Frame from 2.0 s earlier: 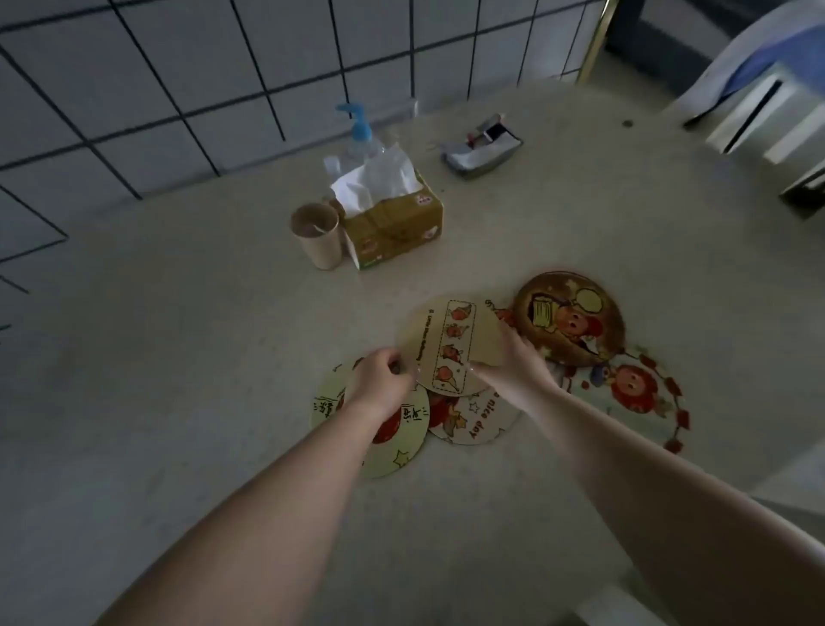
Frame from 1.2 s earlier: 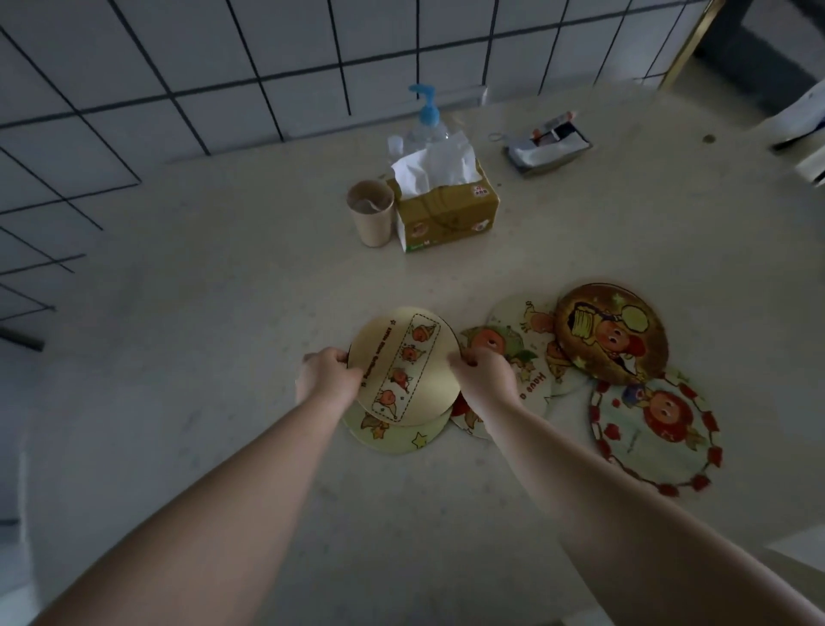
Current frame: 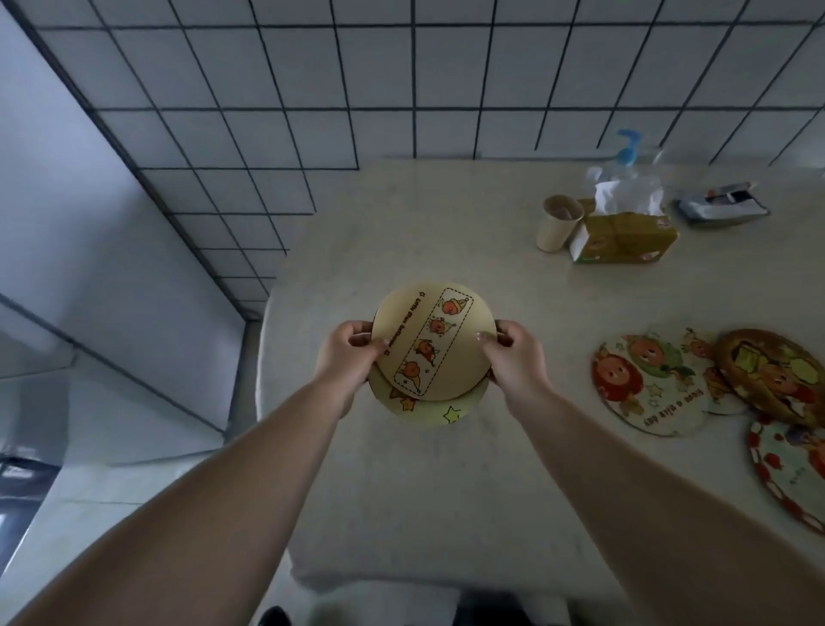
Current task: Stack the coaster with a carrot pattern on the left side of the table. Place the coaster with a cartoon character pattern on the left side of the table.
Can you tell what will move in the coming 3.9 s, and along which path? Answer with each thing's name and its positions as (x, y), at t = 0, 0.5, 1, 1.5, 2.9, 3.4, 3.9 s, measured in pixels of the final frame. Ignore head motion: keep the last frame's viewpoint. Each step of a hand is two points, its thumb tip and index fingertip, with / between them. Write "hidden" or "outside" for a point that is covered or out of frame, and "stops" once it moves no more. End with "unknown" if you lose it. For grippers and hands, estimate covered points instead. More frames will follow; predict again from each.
tan coaster with a picture strip: (433, 341) (302, 334) (339, 287) (389, 224) (392, 214) stops
yellow-green coaster with a red apple character: (431, 403) (141, 421) (239, 312) (339, 208) (415, 221) (360, 292) (330, 345)
left hand: (386, 337)/(382, 330) (224, 331)/(230, 320) (278, 277)/(282, 274) (347, 214)/(351, 212) (372, 217)/(365, 227) (347, 285)/(355, 289) (307, 325)/(310, 333)
right hand: (479, 331)/(478, 323) (325, 330)/(334, 332) (359, 283)/(372, 270) (406, 204)/(418, 199) (459, 229)/(462, 226) (417, 280)/(421, 277) (377, 335)/(370, 315)

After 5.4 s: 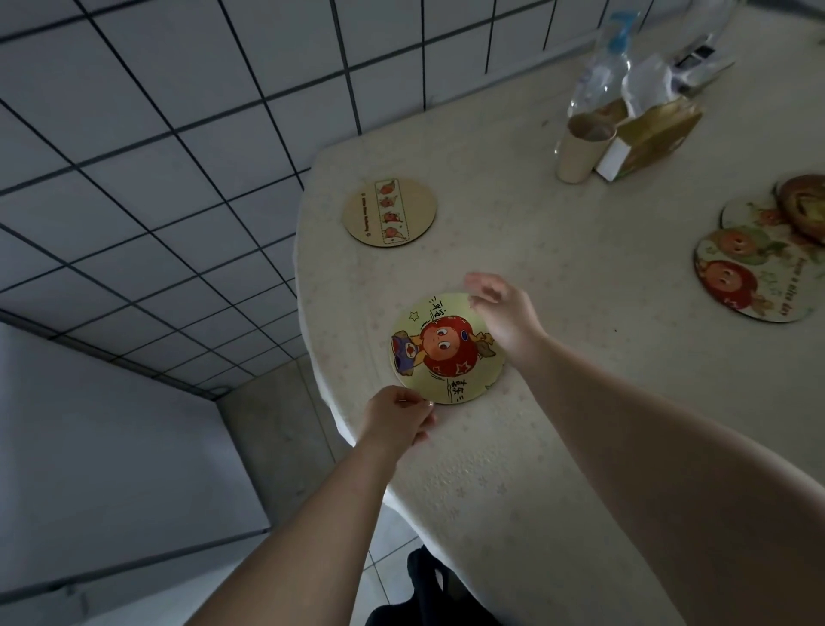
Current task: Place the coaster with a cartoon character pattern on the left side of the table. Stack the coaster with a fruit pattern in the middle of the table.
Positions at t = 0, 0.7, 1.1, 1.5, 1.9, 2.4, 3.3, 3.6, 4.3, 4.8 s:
"Have a nice day" fruit coaster: (755, 272) (755, 272) (755, 272) (755, 272) (755, 272) (748, 277) outside outside (712, 322) (628, 398)
brown cartoon coaster: (807, 207) (807, 207) (807, 207) (807, 207) (807, 207) (807, 207) (807, 207) (792, 249) (744, 391) (691, 452)
left hand: (426, 402)/(424, 399) (580, 403)/(575, 397) outside outside (794, 308)/(756, 293) (742, 275)/(728, 278) (817, 212)/outside outside (725, 314)/(699, 310) (627, 398)/(604, 402)
right hand: (472, 299)/(465, 277) (645, 383)/(632, 369) outside outside outside (812, 265)/(806, 275) outside outside (769, 257)/(730, 255) (700, 377)/(669, 355)

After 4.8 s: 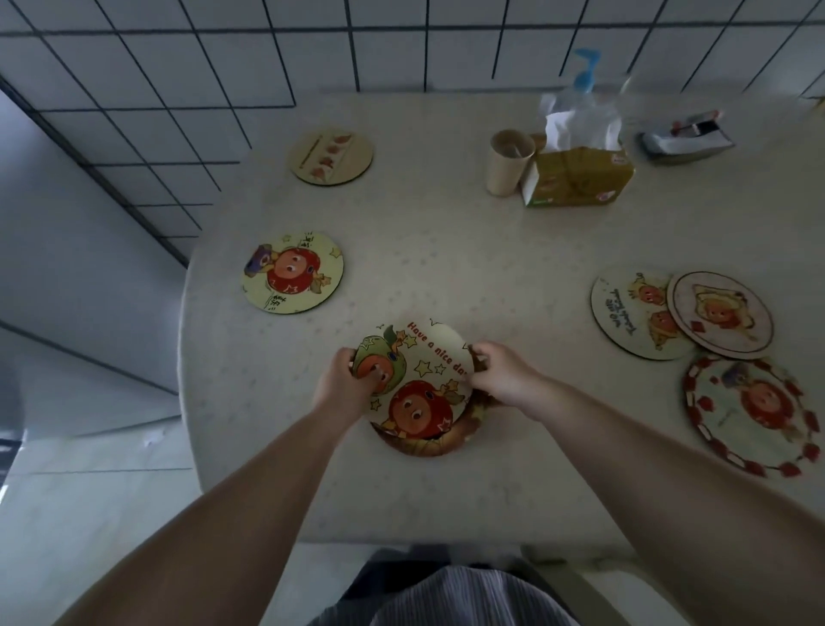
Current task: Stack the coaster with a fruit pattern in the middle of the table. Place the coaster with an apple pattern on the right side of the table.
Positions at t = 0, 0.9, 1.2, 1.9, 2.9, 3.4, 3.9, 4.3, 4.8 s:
"Have a nice day" fruit coaster: (414, 379) (362, 378) (367, 358) (546, 370) (566, 401) stops
brown cartoon coaster: (427, 440) (377, 438) (369, 391) stops
left hand: (383, 363)/(370, 360) (326, 364)/(316, 359) (326, 338)/(320, 347) (499, 360)/(499, 342) (546, 372)/(532, 357) (761, 437)/(767, 440) outside (779, 427)/(715, 392) (731, 401)/(685, 397)
right hand: (455, 377)/(456, 355) (404, 375)/(410, 352) (412, 344)/(419, 344) (613, 356)/(610, 334) (662, 387)/(652, 363) outside outside outside outside/(817, 384)

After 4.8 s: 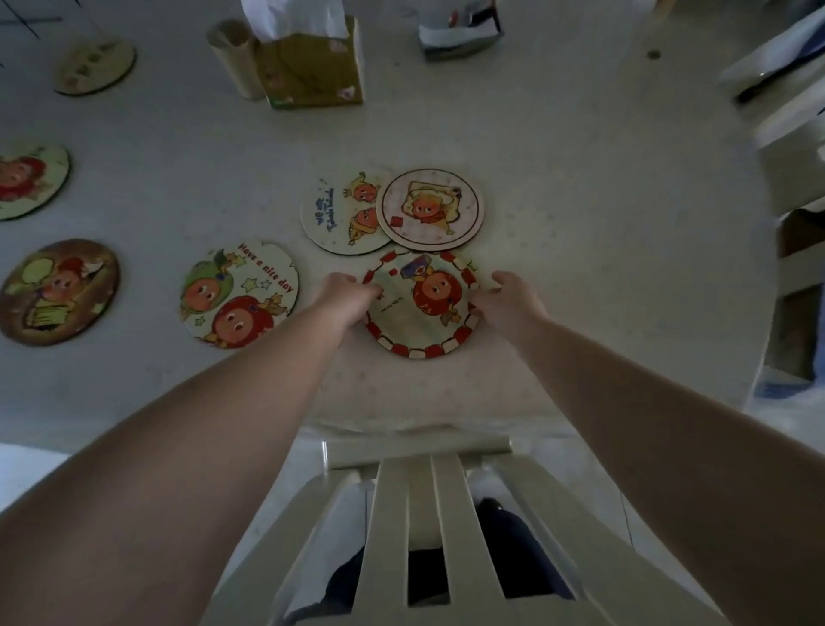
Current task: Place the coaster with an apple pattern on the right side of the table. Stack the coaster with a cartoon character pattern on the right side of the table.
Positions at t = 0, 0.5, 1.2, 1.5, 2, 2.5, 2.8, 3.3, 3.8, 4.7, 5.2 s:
apple coaster with a red-and-white rim: (421, 302) (425, 301) (434, 308) (438, 297) (509, 270) (646, 183) (642, 252) (617, 267) (622, 293) (611, 301) (621, 307)
left hand: (384, 285)/(369, 288) (385, 277)/(372, 273) (391, 286)/(379, 273) (393, 276)/(390, 270) (491, 243)/(486, 241) (662, 240)/(627, 219) (610, 240)/(601, 235) (569, 263)/(570, 249) (575, 280)/(577, 267) (561, 271)/(554, 262) (465, 223)/(459, 217)
right hand: (469, 286)/(491, 270) (462, 276)/(479, 272) (467, 306)/(487, 292) (474, 295)/(493, 290) (544, 284)/(541, 294) (687, 228)/(666, 200) (711, 230)/(672, 223) (677, 244)/(659, 242) (679, 268)/(679, 276) (658, 269)/(686, 277) (542, 167)/(535, 187)

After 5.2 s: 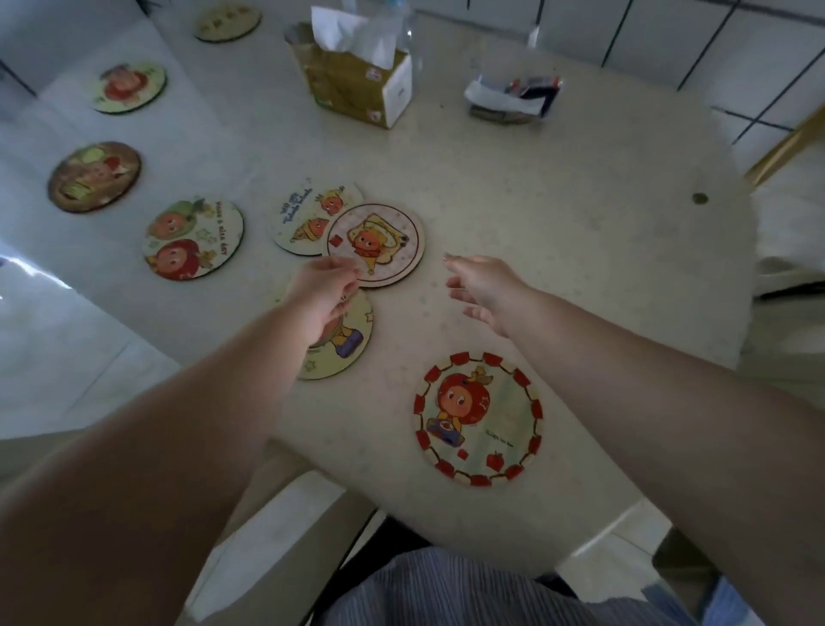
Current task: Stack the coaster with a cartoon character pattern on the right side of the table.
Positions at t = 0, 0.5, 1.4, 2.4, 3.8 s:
pink coaster with a toast character: (374, 243) (373, 243) (322, 213) (536, 237) (620, 294)
white "We are Twinkle Twinkle" coaster: (313, 216) (313, 216) (280, 237) (515, 297) (595, 354)
left hand: (356, 272)/(361, 264) (337, 231)/(328, 227) (286, 198)/(280, 194) (490, 212)/(489, 213) (568, 271)/(563, 274)
right hand: (441, 256)/(441, 271) (409, 226)/(423, 228) (354, 206)/(352, 207) (565, 231)/(568, 232) (658, 288)/(654, 292)

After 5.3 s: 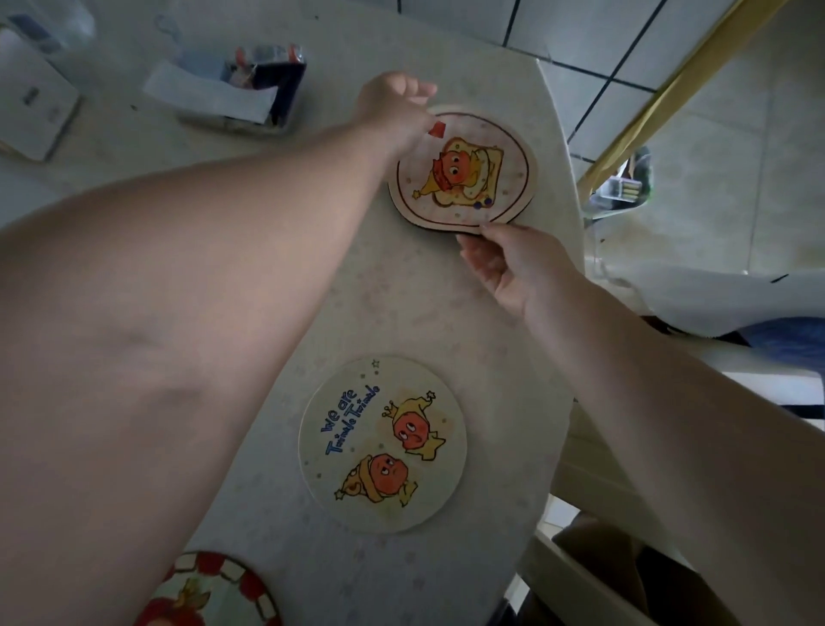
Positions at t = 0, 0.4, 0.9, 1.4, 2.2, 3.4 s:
white "We are Twinkle Twinkle" coaster: (383, 443) (383, 443) (383, 443) (387, 468) (383, 496) (366, 507)
left hand: (423, 127)/(433, 90) (399, 157)/(404, 137) (333, 291)/(336, 284) (315, 403)/(315, 388) (315, 426)/(316, 441) (155, 552)/(160, 525)
right hand: (476, 228)/(475, 225) (481, 244)/(482, 252) (459, 342)/(458, 335) (456, 428)/(458, 406) (436, 400)/(442, 412) (241, 609)/(245, 550)

